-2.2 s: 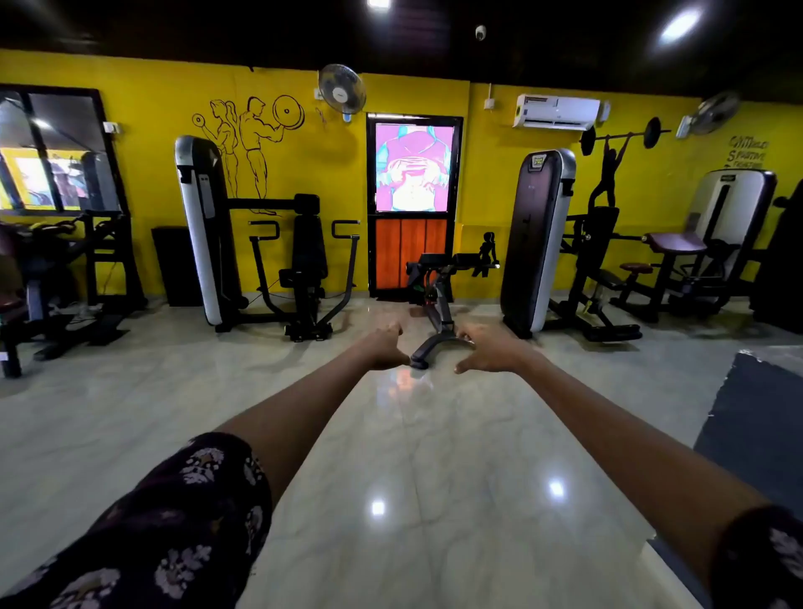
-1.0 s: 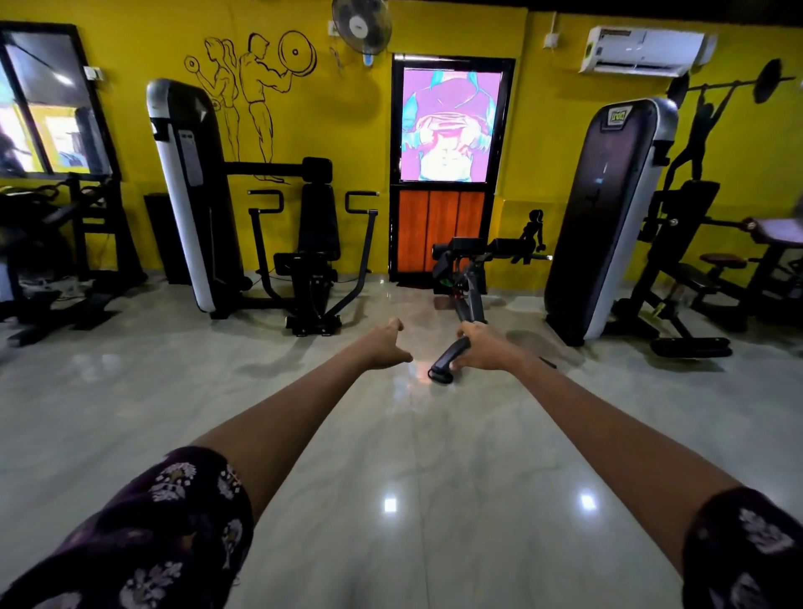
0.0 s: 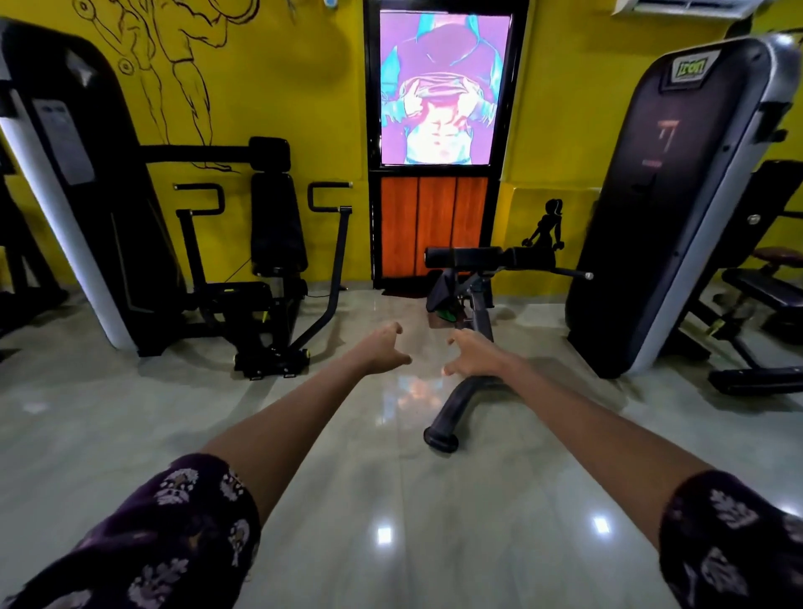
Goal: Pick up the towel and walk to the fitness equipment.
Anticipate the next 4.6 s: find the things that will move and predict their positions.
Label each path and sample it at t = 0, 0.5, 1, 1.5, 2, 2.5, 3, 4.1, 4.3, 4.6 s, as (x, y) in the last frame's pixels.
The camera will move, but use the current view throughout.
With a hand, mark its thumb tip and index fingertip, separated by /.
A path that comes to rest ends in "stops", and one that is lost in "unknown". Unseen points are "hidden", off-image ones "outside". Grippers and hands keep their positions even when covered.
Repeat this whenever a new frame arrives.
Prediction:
dark grey and green towel: (442, 296) (442, 296) (442, 296) (442, 296) (443, 302) (448, 299) (476, 289) (677, 317) (719, 318) (779, 303)
left hand: (410, 360)/(398, 331) (418, 292)/(410, 277) (425, 274)/(419, 264) (434, 269)/(430, 263) (432, 284)/(428, 280) (433, 274)/(430, 270) (465, 256)/(466, 251) (649, 282)/(653, 275) (690, 283)/(694, 276) (744, 274)/(747, 269)
right hand: (441, 373)/(449, 342) (440, 301)/(446, 286) (445, 280)/(450, 273) (446, 274)/(451, 273) (448, 283)/(449, 282) (454, 274)/(453, 276) (487, 259)/(490, 263) (697, 274)/(700, 281) (741, 275)/(743, 281) (800, 266)/(801, 271)

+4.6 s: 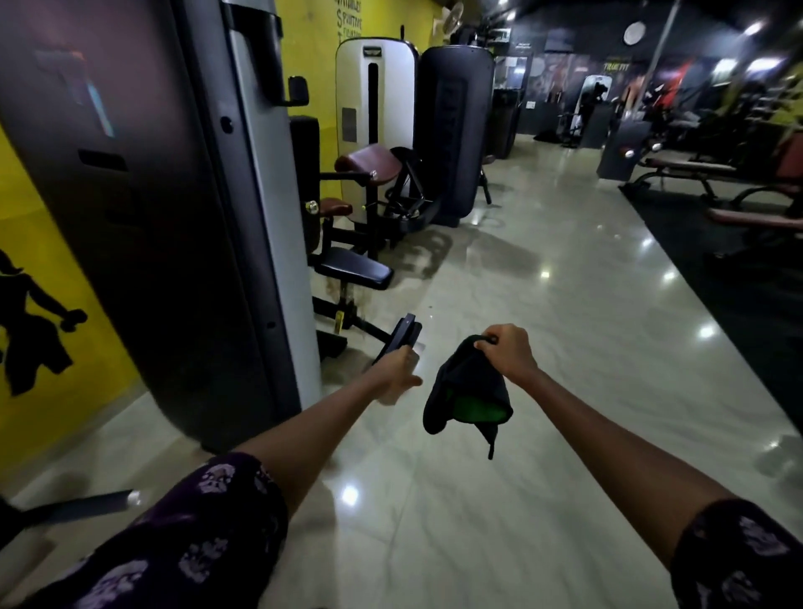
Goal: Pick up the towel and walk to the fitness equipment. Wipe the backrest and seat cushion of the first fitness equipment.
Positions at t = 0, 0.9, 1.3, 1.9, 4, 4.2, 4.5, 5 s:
dark grey and green towel: (468, 392) (480, 262) (437, 230) (389, 214) (376, 203) (377, 204) (378, 206) (374, 210)
left hand: (418, 382)/(408, 359) (446, 251)/(437, 242) (411, 221)/(401, 214) (374, 211)/(362, 207) (384, 178)/(376, 184) (384, 181)/(371, 185) (377, 181)/(370, 185) (367, 184)/(363, 182)
right hand: (477, 344)/(481, 348) (478, 226)/(481, 230) (433, 202)/(436, 205) (386, 187)/(392, 190) unknown

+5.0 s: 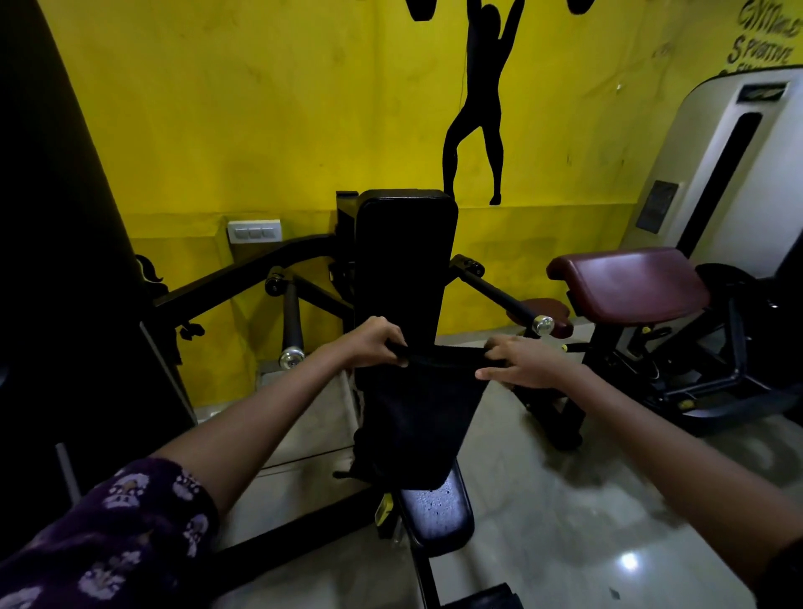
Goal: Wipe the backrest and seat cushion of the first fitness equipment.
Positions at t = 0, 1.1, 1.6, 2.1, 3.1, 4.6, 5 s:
dark grey and green towel: (418, 414) (448, 401) (461, 388) (438, 409) (420, 388) (409, 237) (399, 220)
left hand: (401, 362)/(401, 352) (446, 351)/(445, 334) (484, 315)/(479, 312) (424, 336)/(439, 341) (389, 338)/(387, 334) (395, 191)/(391, 194) (377, 189)/(385, 193)
right hand: (480, 375)/(493, 372) (459, 335)/(474, 306) (475, 407)/(490, 399) (468, 361)/(458, 353) (447, 343)/(458, 324) (424, 191)/(426, 186) (396, 181)/(416, 191)

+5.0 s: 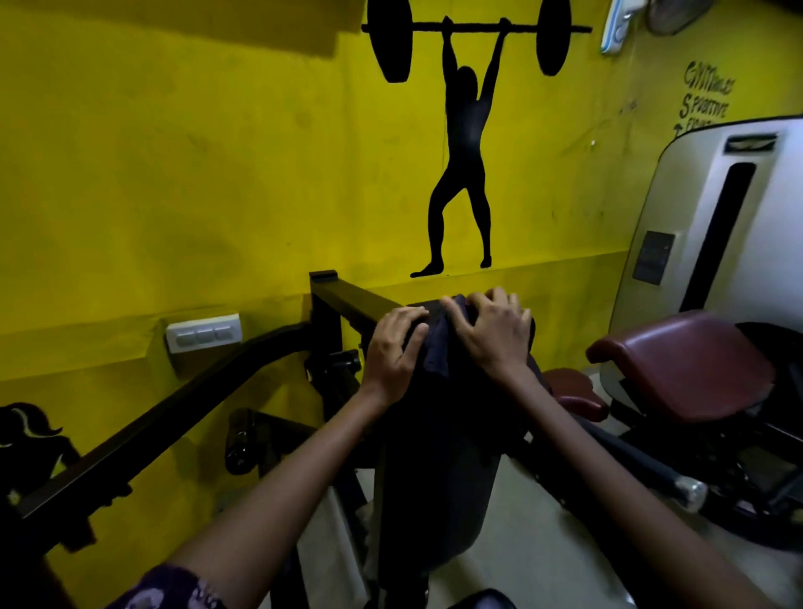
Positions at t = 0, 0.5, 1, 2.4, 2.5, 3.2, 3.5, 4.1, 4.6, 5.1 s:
dark grey and green towel: (454, 358) (488, 349) (501, 335) (474, 348) (484, 349) (436, 354) (480, 345) (497, 363) (501, 373) (463, 389)
left hand: (423, 319)/(425, 315) (413, 321)/(422, 310) (411, 318)/(421, 309) (408, 319)/(422, 311) (407, 321)/(422, 313) (380, 315)/(381, 304) (428, 307)/(434, 288) (429, 313)/(446, 313) (429, 316)/(447, 313) (426, 321)/(444, 311)
right hand: (446, 299)/(471, 307) (459, 306)/(468, 298) (484, 288)/(491, 288) (452, 315)/(465, 297) (470, 308)/(483, 299) (402, 336)/(418, 305) (465, 311)/(478, 296) (474, 333)/(508, 321) (492, 338)/(521, 327) (433, 370)/(459, 343)

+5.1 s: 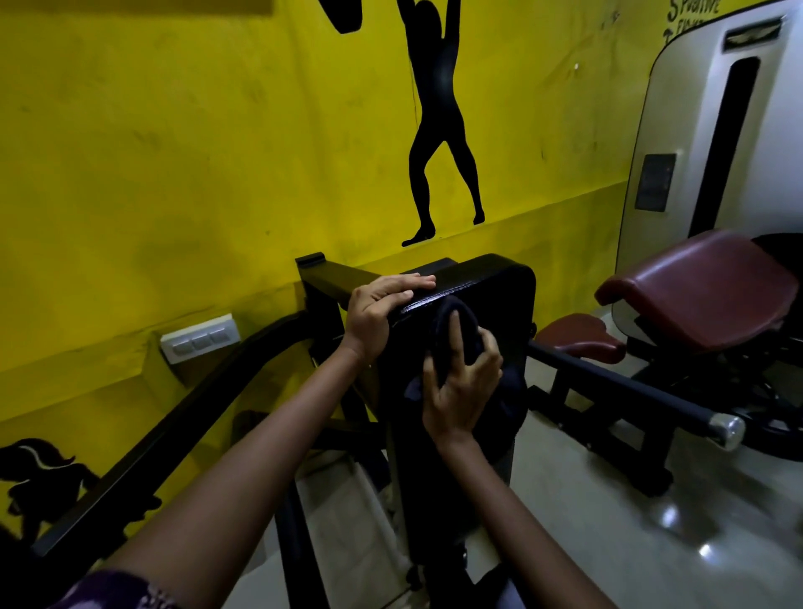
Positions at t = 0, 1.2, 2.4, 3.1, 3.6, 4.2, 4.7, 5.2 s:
dark grey and green towel: (462, 364) (506, 367) (418, 474) (446, 449) (485, 434) (508, 394) (488, 434) (442, 487)
left hand: (410, 295)/(429, 279) (411, 291)/(426, 281) (421, 301)/(427, 289) (470, 328)/(491, 257) (475, 333)/(490, 259) (480, 317)/(491, 259) stops
right hand: (426, 349)/(451, 313) (500, 342)/(524, 332) (416, 437)/(445, 426) (458, 416)/(480, 423) (495, 390)/(511, 398) (504, 350)/(525, 350) (499, 404)/(513, 412) (466, 447)/(478, 457)

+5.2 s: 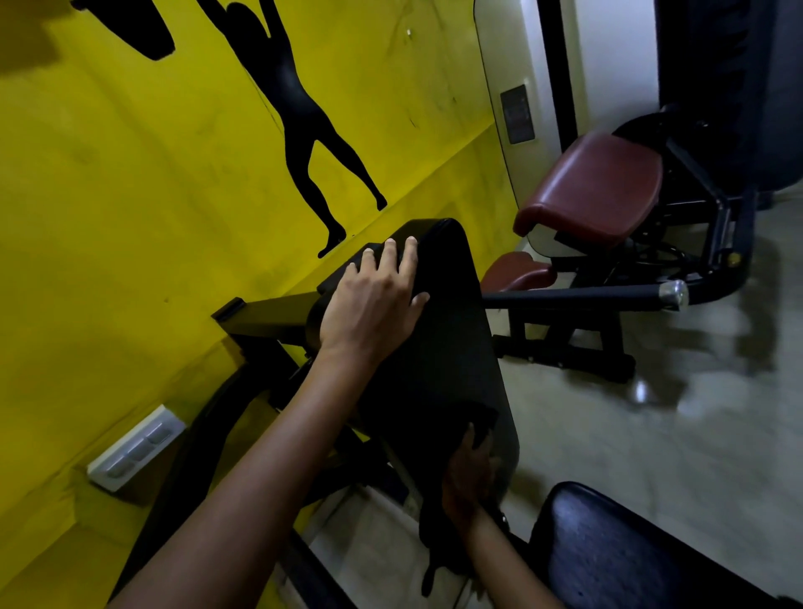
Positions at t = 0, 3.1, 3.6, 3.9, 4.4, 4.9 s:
dark grey and green towel: (462, 471) hidden hidden hidden (495, 464) (478, 452)

